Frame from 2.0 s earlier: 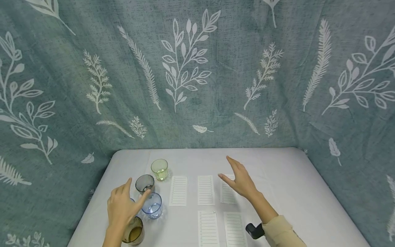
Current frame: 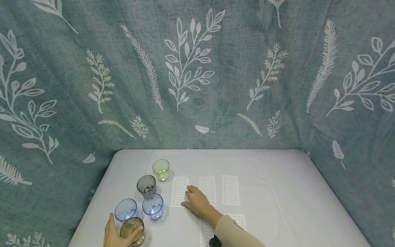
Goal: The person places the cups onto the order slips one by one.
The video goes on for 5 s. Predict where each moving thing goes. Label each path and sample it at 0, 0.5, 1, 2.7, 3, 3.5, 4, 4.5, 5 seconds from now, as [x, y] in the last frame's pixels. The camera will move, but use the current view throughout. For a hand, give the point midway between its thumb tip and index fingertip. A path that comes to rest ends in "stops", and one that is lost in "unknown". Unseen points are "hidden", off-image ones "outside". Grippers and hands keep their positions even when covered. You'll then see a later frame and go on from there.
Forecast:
amber glass cup: [133, 232] [133, 232] [133, 232] hidden hidden [140, 222] [151, 200] [163, 182] [172, 177]

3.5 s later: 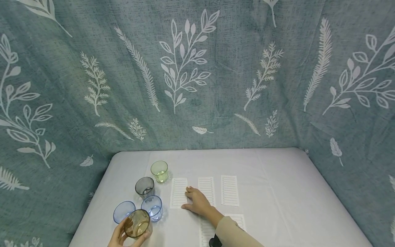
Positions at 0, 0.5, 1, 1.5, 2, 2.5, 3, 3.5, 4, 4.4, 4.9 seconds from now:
amber glass cup: [138, 224] [148, 203] [160, 184] [170, 179] [175, 179] [178, 182] stops
left hand: [144, 219] [155, 200] [166, 182] [175, 176] [181, 176] [184, 179] stops

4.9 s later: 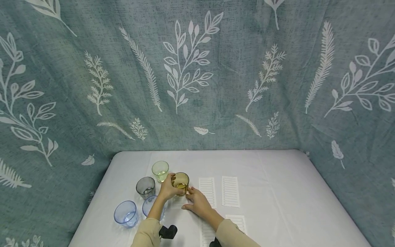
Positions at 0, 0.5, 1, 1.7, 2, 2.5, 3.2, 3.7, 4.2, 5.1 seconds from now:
left hand: [185, 180] [184, 180] [184, 179] [172, 181] [160, 191] [158, 205] stops
right hand: [189, 198] [189, 198] [189, 198] [191, 195] [198, 188] [210, 190] [210, 195] [211, 195] [212, 197] [214, 198]

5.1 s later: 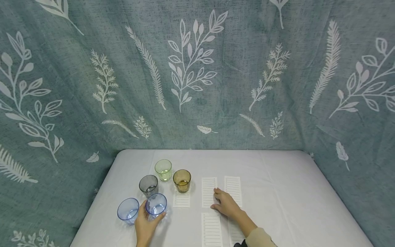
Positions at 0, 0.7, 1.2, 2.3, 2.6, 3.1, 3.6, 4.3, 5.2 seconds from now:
blue glass cup: [156, 205] [172, 189] [189, 172] [210, 171] [211, 175] [209, 178] stops
left hand: [162, 203] [176, 186] [192, 169] [213, 168] [214, 172] [211, 174] [211, 175] [206, 170] [171, 184]

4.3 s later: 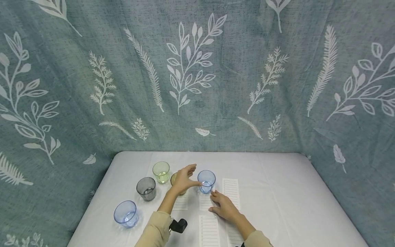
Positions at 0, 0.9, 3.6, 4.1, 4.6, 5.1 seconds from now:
left hand: [204, 172] [168, 186] unknown
right hand: [213, 199] [214, 199] [236, 201] [236, 201] unknown

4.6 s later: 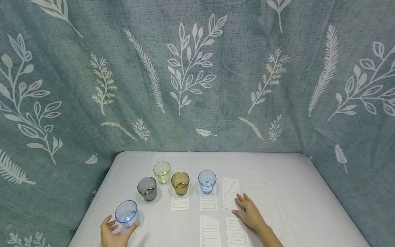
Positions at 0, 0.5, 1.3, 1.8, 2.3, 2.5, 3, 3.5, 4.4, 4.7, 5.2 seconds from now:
blue glass cup: [127, 213] [127, 213] [128, 212] [127, 202] [141, 189] [150, 185] [177, 175] [198, 169] [225, 167] [230, 171] [232, 178]
left hand: [132, 215] [131, 206] [133, 207] [133, 197] [146, 186] [156, 180] [181, 172] [202, 165] [229, 163] [233, 168] [235, 174]

